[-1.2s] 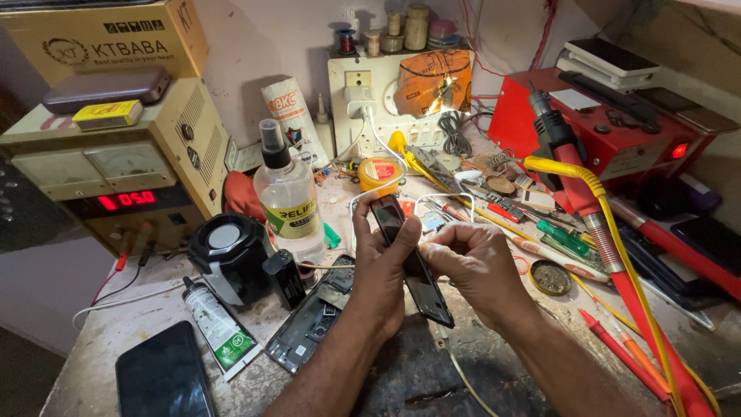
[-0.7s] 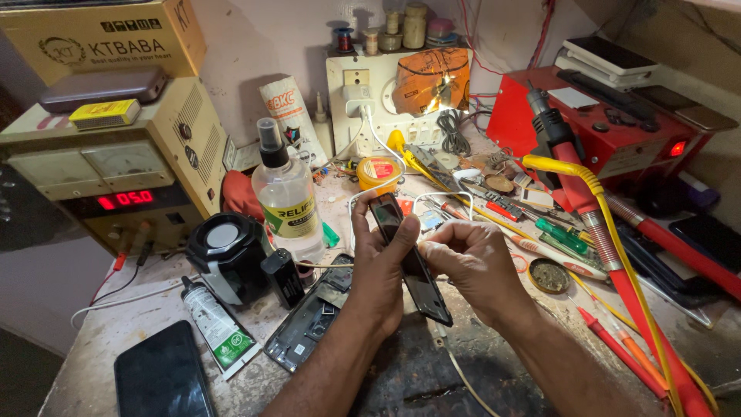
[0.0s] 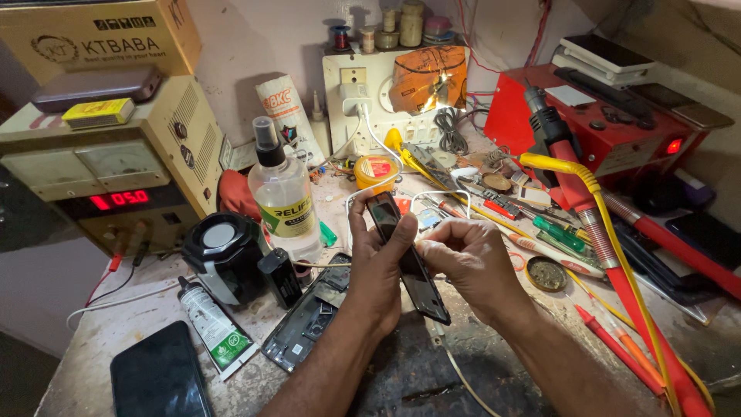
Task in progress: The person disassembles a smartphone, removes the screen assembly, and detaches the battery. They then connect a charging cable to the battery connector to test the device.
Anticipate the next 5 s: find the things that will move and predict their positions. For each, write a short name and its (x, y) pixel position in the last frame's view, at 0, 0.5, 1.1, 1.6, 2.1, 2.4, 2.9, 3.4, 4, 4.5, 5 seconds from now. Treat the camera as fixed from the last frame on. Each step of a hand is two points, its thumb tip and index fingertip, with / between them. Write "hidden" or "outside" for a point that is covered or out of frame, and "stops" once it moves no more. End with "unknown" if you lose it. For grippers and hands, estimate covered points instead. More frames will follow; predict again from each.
opened black smartphone: (410, 261) (411, 260) (411, 260) (410, 260) (411, 261) (412, 261) (412, 260) (411, 261) (379, 251) (392, 237) (411, 257)
left hand: (408, 219)/(375, 193) (408, 218)/(375, 193) (410, 218)/(375, 193) (410, 219)/(376, 194) (411, 219)/(376, 194) (411, 218)/(376, 193) (412, 219)/(377, 194) (410, 219)/(376, 194) (331, 208)/(379, 178) (400, 227)/(406, 206) (409, 247)/(410, 234)
right hand: (422, 246)/(424, 252) (422, 245)/(423, 251) (422, 245)/(425, 251) (422, 244)/(425, 253) (423, 244)/(425, 253) (422, 245)/(424, 253) (423, 245)/(426, 251) (422, 245)/(425, 252) (425, 282)/(399, 261) (424, 272)/(409, 262) (434, 242)/(433, 226)

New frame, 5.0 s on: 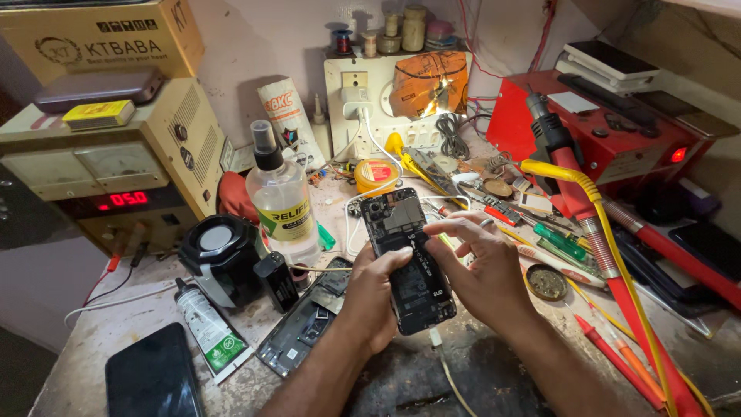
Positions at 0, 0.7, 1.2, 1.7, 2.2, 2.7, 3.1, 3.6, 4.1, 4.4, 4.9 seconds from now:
opened black smartphone: (409, 262) (412, 272) (412, 273) (411, 274) (411, 272) (418, 266) (421, 255) (397, 260) (369, 252) (376, 252) (384, 258)
white charging cable: (449, 380) (449, 380) (449, 380) (449, 380) (449, 380) (449, 380) (449, 380) (449, 380) (550, 336) (554, 337) (559, 341)
left hand: (407, 252)/(408, 238) (415, 263)/(421, 257) (414, 268)/(424, 264) (415, 266)/(426, 257) (413, 262)/(424, 254) (425, 259)/(434, 251) (428, 265)/(433, 243) (393, 242)/(405, 230) (353, 235)/(380, 216) (359, 236)/(384, 217) (368, 240)/(390, 225)
right hand: (432, 247)/(431, 231) (426, 249)/(428, 237) (428, 251)/(436, 238) (429, 246)/(433, 241) (431, 245)/(434, 228) (433, 235)/(442, 216) (441, 233)/(447, 210) (438, 231)/(431, 214) (428, 311)/(433, 302) (439, 303)/(445, 300) (443, 307)/(451, 301)

